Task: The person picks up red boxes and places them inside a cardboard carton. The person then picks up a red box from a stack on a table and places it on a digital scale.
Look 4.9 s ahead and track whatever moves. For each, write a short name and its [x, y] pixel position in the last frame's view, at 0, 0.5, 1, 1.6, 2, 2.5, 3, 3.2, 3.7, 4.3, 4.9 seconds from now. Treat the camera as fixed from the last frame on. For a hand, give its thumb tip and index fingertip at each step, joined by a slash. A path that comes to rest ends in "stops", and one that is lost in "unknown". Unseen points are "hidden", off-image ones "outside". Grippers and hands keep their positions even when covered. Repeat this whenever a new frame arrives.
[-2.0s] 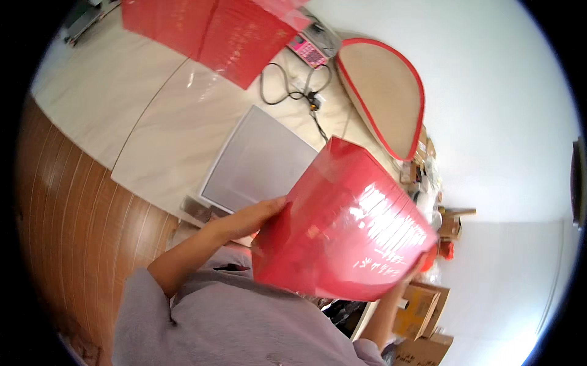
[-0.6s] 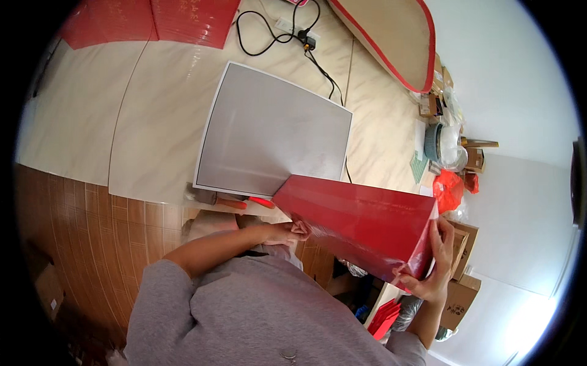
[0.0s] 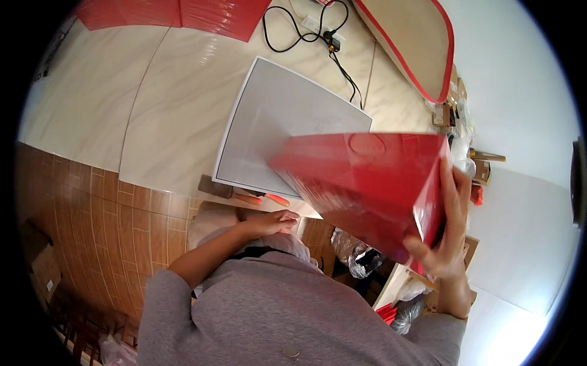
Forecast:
shrink-wrapped red gift box: [367, 192] [362, 157] [306, 148] [310, 145] [306, 160] [310, 155] [351, 126] [333, 135] [318, 145] [342, 156] [296, 133]
left hand: [297, 223]/[297, 218] [288, 164]/[270, 137] [242, 129]/[234, 104] [234, 118]/[237, 105] [231, 132]/[231, 120] [241, 132]/[237, 120] [212, 98]/[242, 79] [201, 122]/[233, 105] [223, 121]/[225, 113] [276, 118]/[268, 117] [207, 91]/[207, 95]
right hand: [402, 241]/[440, 162] [438, 137]/[423, 128] [376, 150]/[366, 139] [368, 169]/[362, 159] [365, 186]/[359, 174] [366, 180]/[359, 169] [407, 191]/[393, 167] [399, 196]/[383, 174] [382, 188]/[368, 177] [402, 176]/[385, 172] [356, 154]/[352, 148]

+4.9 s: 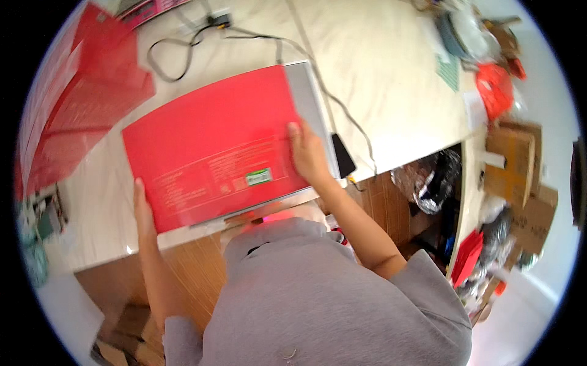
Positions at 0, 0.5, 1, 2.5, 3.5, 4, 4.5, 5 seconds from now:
shrink-wrapped red gift box: [218, 151] [242, 122] [242, 169] [180, 218] [121, 292] [111, 305] [77, 284] [63, 262]
left hand: [137, 180]/[149, 172] [170, 149]/[155, 135] [179, 190]/[167, 171] [166, 264]/[177, 247] [114, 336]/[109, 310] [111, 331]/[107, 313] [95, 306]/[93, 305] [80, 279]/[80, 282]
right hand: [293, 124]/[294, 114] [329, 97]/[325, 89] [336, 141]/[333, 122] [230, 226]/[201, 212] [75, 303]/[72, 274] [68, 290]/[74, 280] [51, 252]/[57, 250] [42, 238]/[45, 232]

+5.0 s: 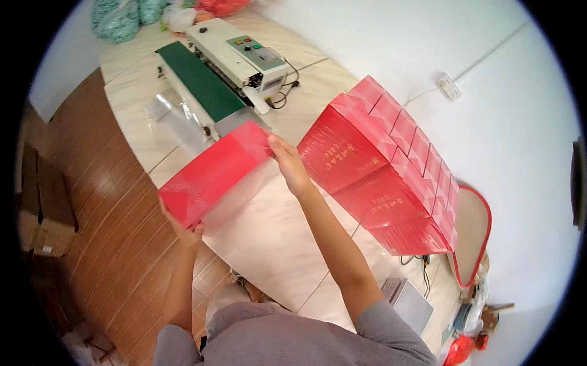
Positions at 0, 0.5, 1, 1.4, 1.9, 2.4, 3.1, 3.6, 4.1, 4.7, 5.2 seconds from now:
shrink-wrapped red gift box: [220, 178] [235, 194] [231, 183] [213, 182] stops
shrink-wrapped red gift box: [341, 149] [333, 148] [328, 158] [379, 252] [412, 354] [428, 327] [431, 319] [433, 321] [439, 329] [422, 322] [429, 324]
left hand: [203, 227]/[161, 196] [210, 235]/[207, 223] [213, 229]/[201, 215] [233, 255]/[225, 244] [378, 316]/[380, 300] [414, 316]/[412, 293] [438, 315]/[435, 290] [432, 311]/[428, 291] [438, 327]/[435, 305] [418, 316]/[413, 292] [428, 321]/[425, 300]
right hand: [274, 137]/[266, 133] [352, 125]/[366, 108] [333, 157]/[347, 116] [410, 281]/[455, 237] outside [455, 349]/[459, 338] [453, 338]/[454, 327] [453, 339]/[452, 328] [464, 342]/[461, 333] [447, 337]/[444, 323] [451, 341]/[450, 330]

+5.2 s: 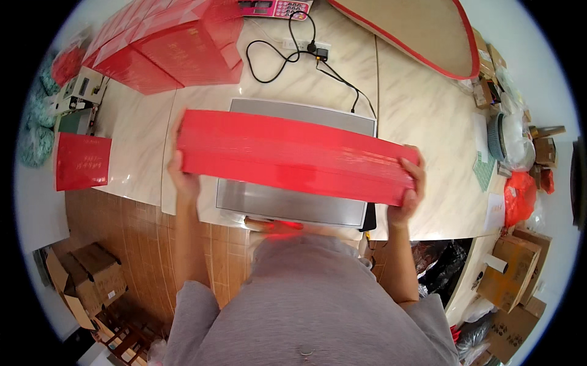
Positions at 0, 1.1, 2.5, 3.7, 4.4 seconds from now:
shrink-wrapped red gift box: [295, 156] [192, 127] [314, 139] [296, 130] [342, 175]
left hand: [171, 155]/[184, 118] [109, 161]/[120, 152] [182, 121]/[186, 70] [192, 122]/[196, 70] [320, 96]/[296, 47]
right hand: [411, 192]/[401, 159] [303, 173]/[312, 122] [442, 191]/[440, 99] [447, 143]/[439, 90] [497, 161]/[492, 140]

